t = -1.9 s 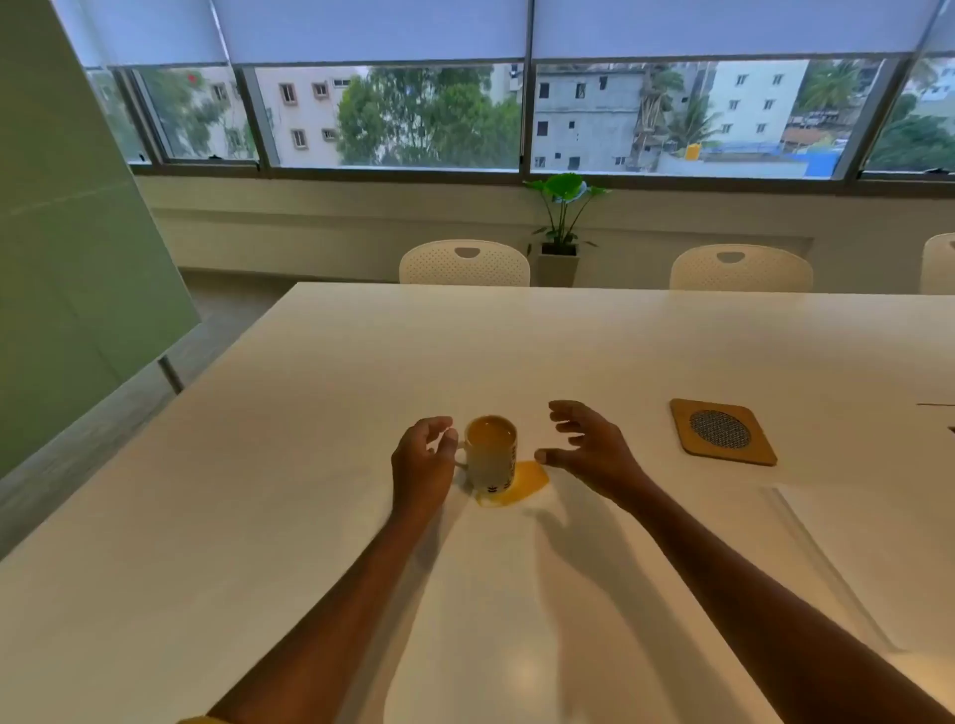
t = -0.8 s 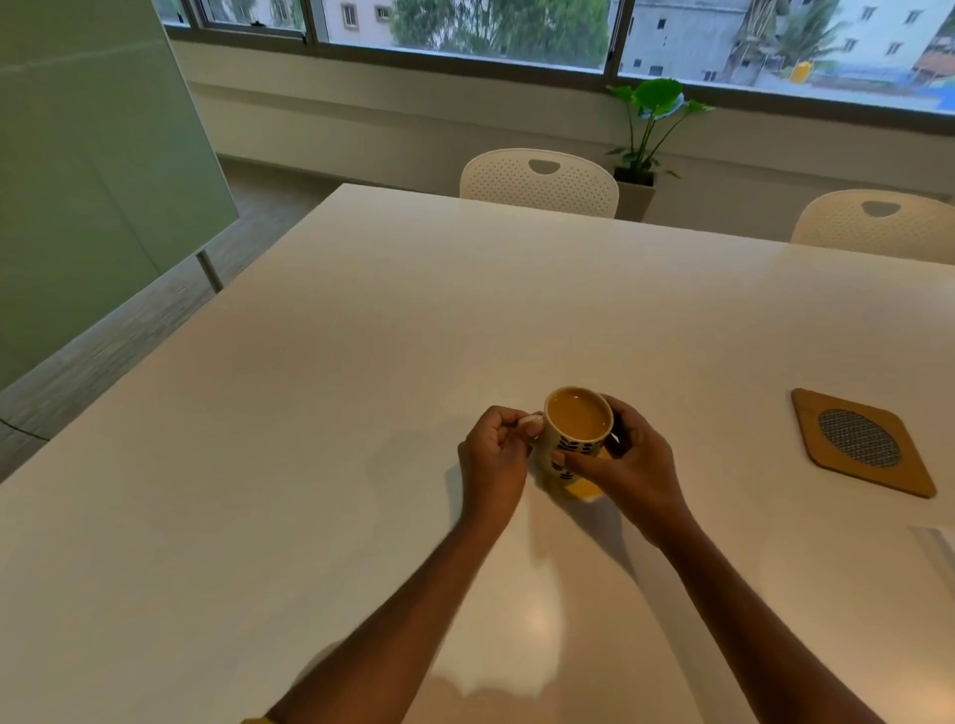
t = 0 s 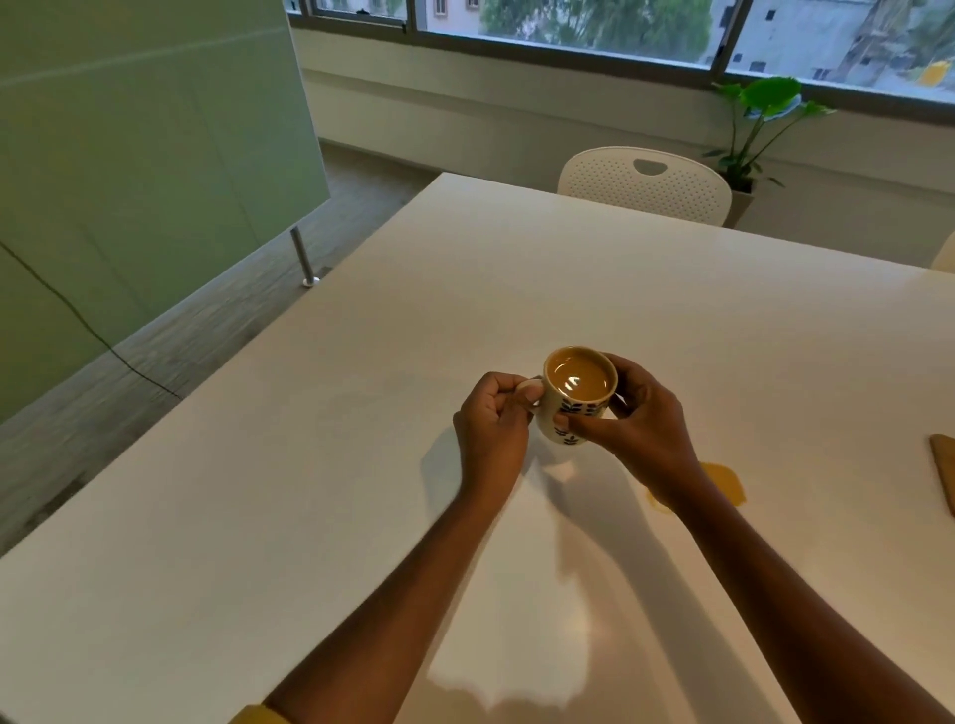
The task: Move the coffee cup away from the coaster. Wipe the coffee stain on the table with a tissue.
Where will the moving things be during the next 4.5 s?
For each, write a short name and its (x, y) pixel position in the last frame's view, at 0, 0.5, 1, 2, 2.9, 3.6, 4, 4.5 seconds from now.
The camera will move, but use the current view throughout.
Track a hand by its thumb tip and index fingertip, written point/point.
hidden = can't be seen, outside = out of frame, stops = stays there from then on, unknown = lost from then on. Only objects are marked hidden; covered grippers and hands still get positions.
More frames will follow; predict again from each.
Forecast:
leaf-patterned coffee mug: (576, 394) (421, 386) (339, 399) (330, 403) (338, 405) stops
left hand: (530, 385)/(530, 389) (378, 380)/(375, 387) (293, 397)/(292, 402) (283, 410)/(283, 411) (655, 525)/(656, 521) outside outside outside
right hand: (561, 422)/(589, 358) (407, 412)/(429, 346) (325, 424)/(344, 360) (302, 431)/(333, 362) (706, 515)/(707, 501) outside outside outside

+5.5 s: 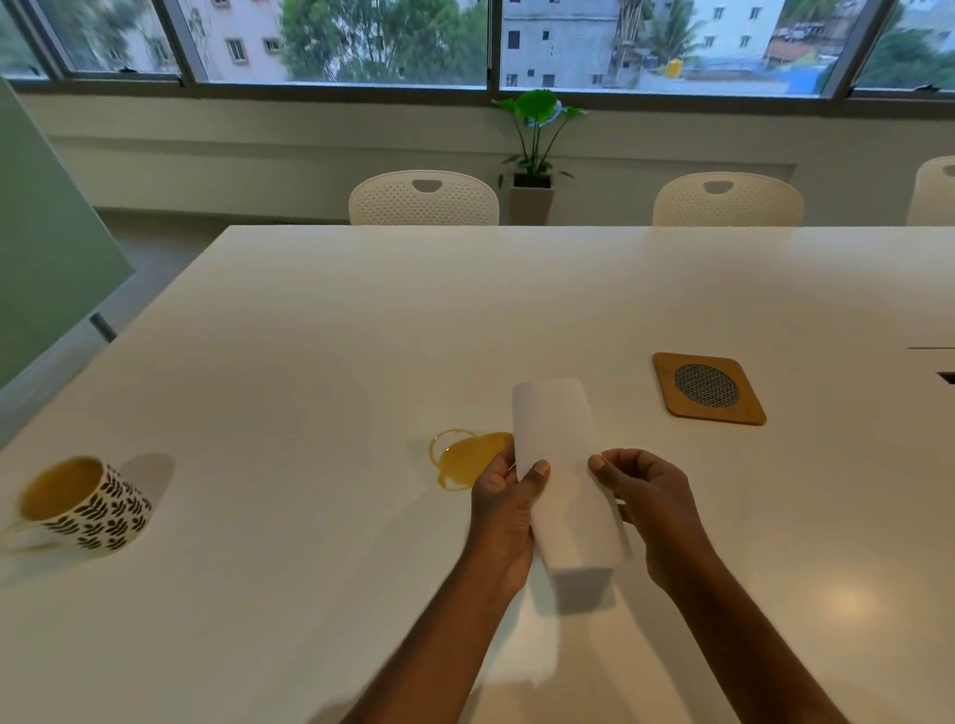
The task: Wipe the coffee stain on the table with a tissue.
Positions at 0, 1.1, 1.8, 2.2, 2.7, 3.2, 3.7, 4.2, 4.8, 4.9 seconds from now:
white paper tissue: (567, 475) (554, 454) (545, 475) (554, 444) (566, 441) (563, 445) (545, 416) (546, 438) (540, 441) (537, 439)
left hand: (549, 469)/(534, 446) (497, 438)/(507, 436) (477, 405)/(492, 411) (506, 474)/(516, 467) (525, 511)/(520, 491) (528, 518)/(515, 499) (462, 512)/(471, 506) (424, 432)/(437, 426) (482, 408)/(488, 406) (485, 403)/(480, 411)
right hand: (596, 459)/(598, 462) (548, 433)/(539, 433) (540, 454)/(534, 453) (557, 434)/(550, 431) (568, 429)/(566, 425) (565, 434)/(564, 415) (555, 439)/(543, 404) (511, 450)/(501, 423) (495, 449)/(483, 417) (486, 448)/(480, 418)

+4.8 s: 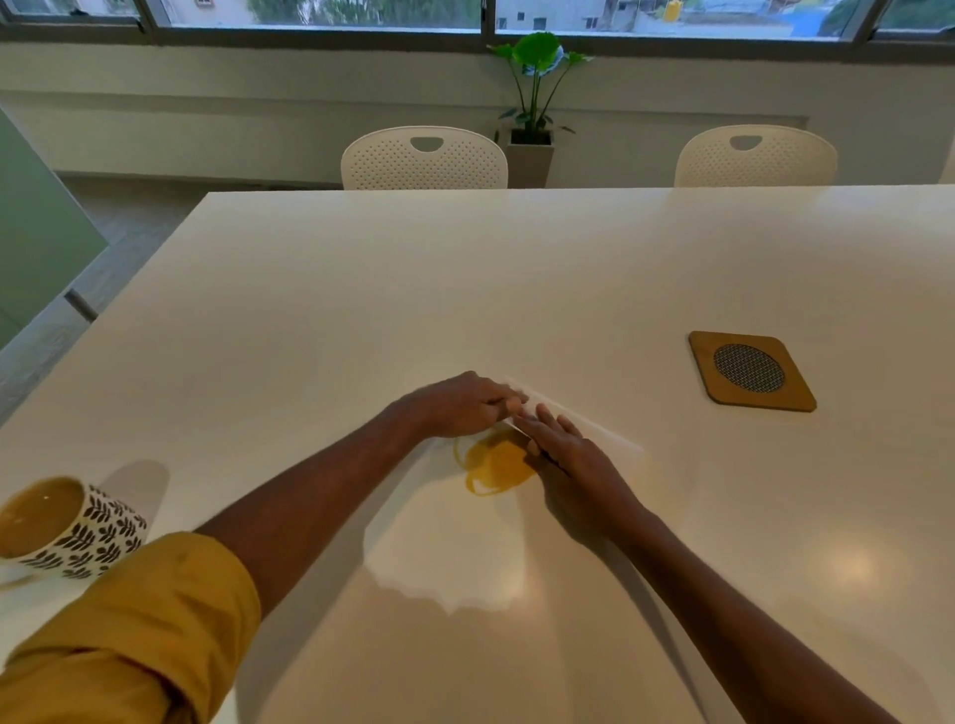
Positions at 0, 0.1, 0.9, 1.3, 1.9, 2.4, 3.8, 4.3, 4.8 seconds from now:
white paper tissue: (567, 430) (564, 429) (521, 433) (516, 438) (492, 452) (487, 452) (480, 465) (477, 466) (476, 473)
left hand: (512, 403)/(516, 398) (517, 398)/(507, 404) (493, 399)/(501, 399) (476, 411)/(489, 407) (439, 422)/(463, 419) (426, 444)/(450, 426) (408, 477)/(437, 448) (419, 471)/(451, 456) (409, 484)/(446, 466)
right hand: (529, 449)/(513, 413) (521, 448)/(510, 414) (529, 474)/(530, 411) (542, 486)/(548, 422) (514, 498)/(520, 431) (527, 478)/(524, 442) (529, 487)/(520, 467) (523, 482)/(505, 461) (520, 490)/(504, 468)

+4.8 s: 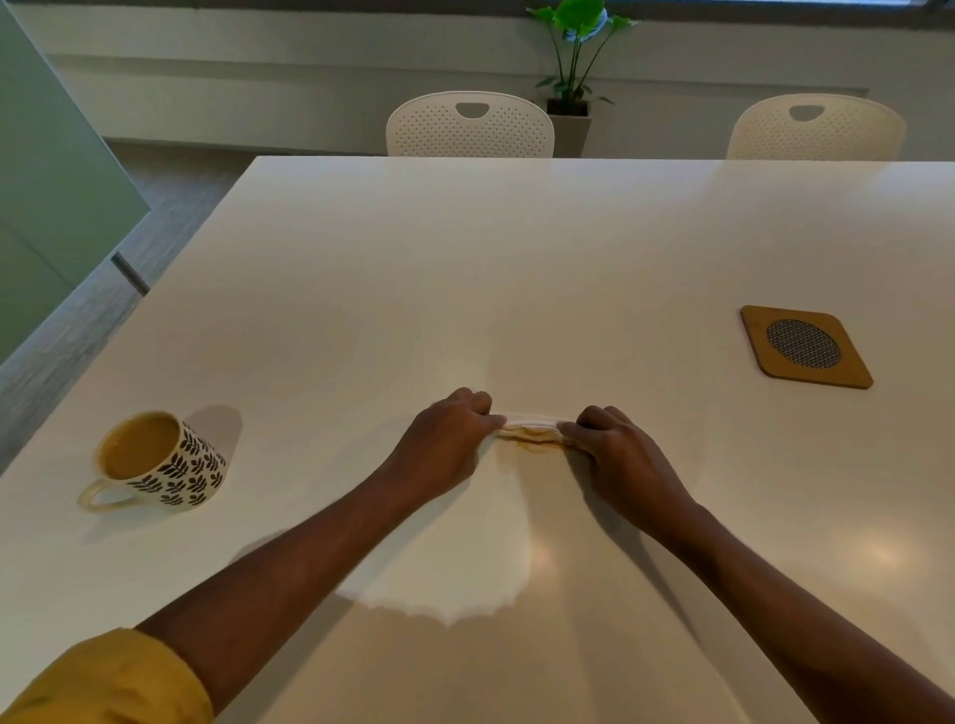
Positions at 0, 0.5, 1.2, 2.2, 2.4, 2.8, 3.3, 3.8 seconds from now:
white paper tissue: (531, 431) (531, 444) (549, 505) (554, 486) (564, 482) (538, 459) (530, 458) (501, 449)
left hand: (467, 438)/(502, 423) (479, 456)/(508, 438) (543, 516)/(539, 484) (551, 502)/(544, 502) (547, 500)/(546, 497) (464, 522)/(471, 507) (452, 524)/(457, 504) (456, 526)/(458, 507)
right hand: (573, 449)/(558, 428) (578, 463)/(558, 446) (562, 511)/(548, 484) (580, 518)/(566, 501) (575, 518)/(567, 494) (564, 479)/(556, 460) (547, 486)/(545, 478) (527, 459)/(521, 459)

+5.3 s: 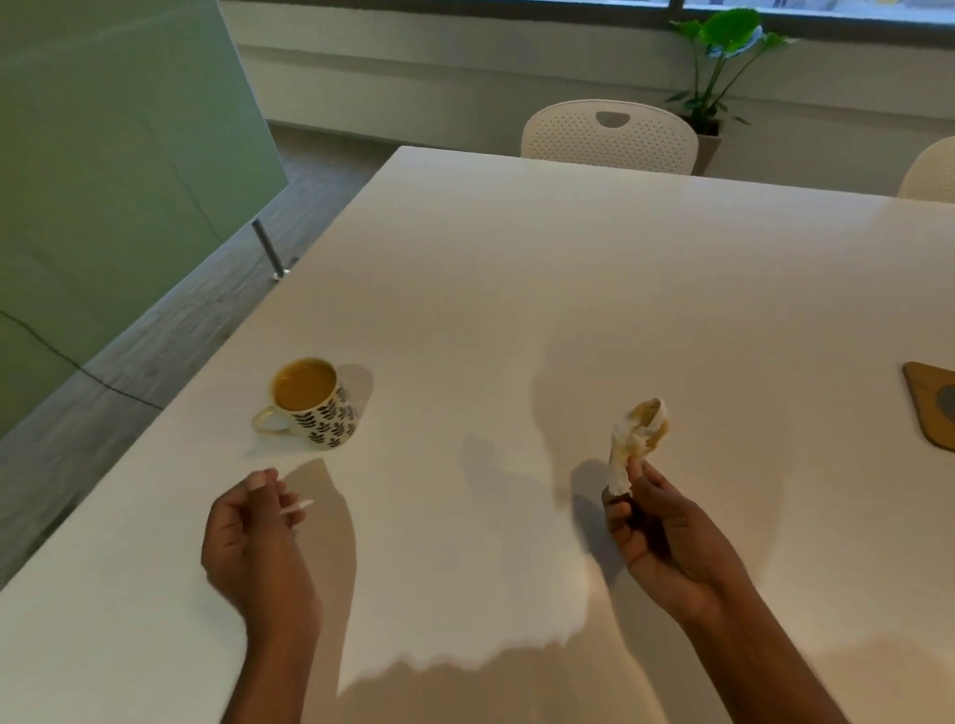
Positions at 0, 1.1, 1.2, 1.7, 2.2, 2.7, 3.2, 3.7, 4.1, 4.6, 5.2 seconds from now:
leaf-patterned coffee mug: (313, 403) (307, 401) (305, 401) (230, 414) (185, 448) (172, 457) (163, 459) (158, 462) (168, 462) (171, 464) (168, 453)
white paper tissue: (636, 440) (387, 399) (388, 396) (346, 384) (319, 388) (285, 404) (287, 440) (320, 465) (318, 379) (315, 442) (315, 416)
left hand: (259, 481)/(276, 475) (255, 401)/(272, 421) (253, 400)/(271, 422) (173, 421)/(204, 443) (123, 466)/(154, 482) (109, 478)/(145, 491) (97, 481)/(132, 492) (91, 484)/(128, 499) (102, 483)/(138, 496) (103, 486)/(138, 500) (89, 471)/(124, 479)
right hand: (625, 466)/(607, 457) (382, 428)/(377, 425) (387, 422)/(381, 420) (361, 406)/(357, 407) (348, 410)/(340, 421) (331, 399)/(309, 402) (316, 418)/(291, 425) (343, 436)/(320, 443) (355, 393)/(336, 383) (361, 436)/(340, 440) (307, 447)/(303, 441)

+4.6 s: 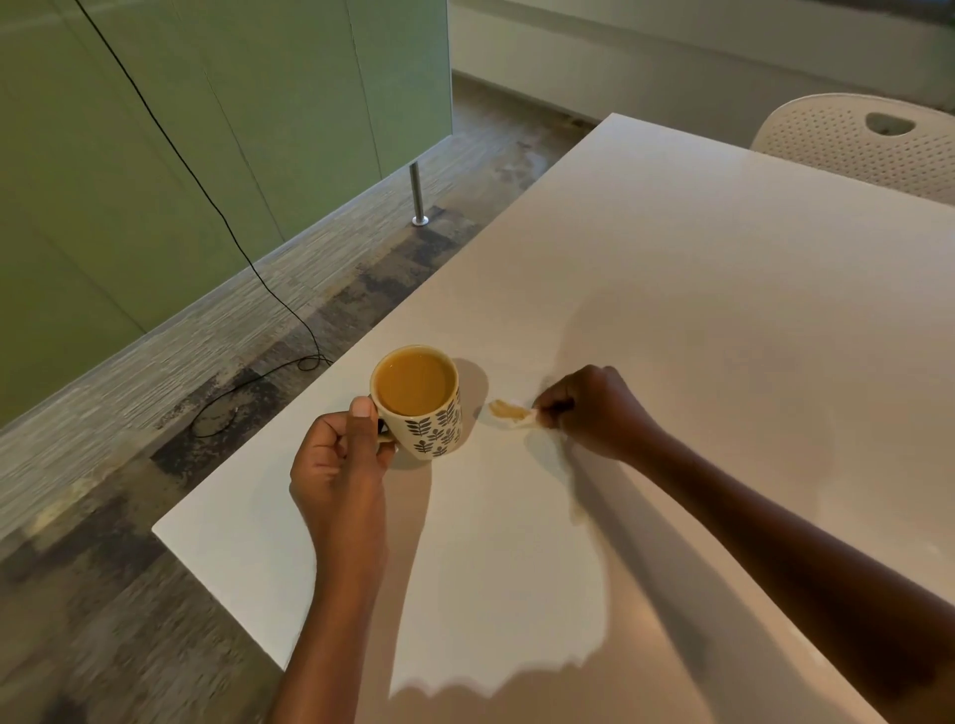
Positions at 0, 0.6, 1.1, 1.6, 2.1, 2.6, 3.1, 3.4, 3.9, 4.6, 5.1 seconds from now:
leaf-patterned coffee mug: (418, 402) (442, 396) (484, 393) (479, 388) (462, 377) (460, 378) (459, 387) (477, 394) (492, 386) (488, 371) (534, 372)
white paper tissue: (512, 412) (554, 394) (546, 384) (526, 364) (491, 410) (452, 460) (520, 419) (536, 383) (563, 399) (605, 424) (611, 451)
left hand: (358, 404)/(381, 427) (372, 393)/(396, 410) (409, 383)/(432, 414) (400, 377)/(424, 396) (386, 365)/(406, 392) (383, 369)/(406, 392) (385, 379)/(404, 398) (403, 382)/(424, 405) (420, 369)/(438, 397) (433, 360)/(445, 388) (486, 362)/(496, 380)
right hand: (560, 420)/(538, 418) (537, 423)/(536, 416) (505, 420)/(499, 389) (475, 397)/(460, 376) (420, 431)/(414, 405) (443, 468)/(433, 439) (492, 447)/(484, 428) (490, 430)/(484, 397) (441, 427)/(434, 408) (583, 449)/(578, 435) (586, 481)/(580, 464)

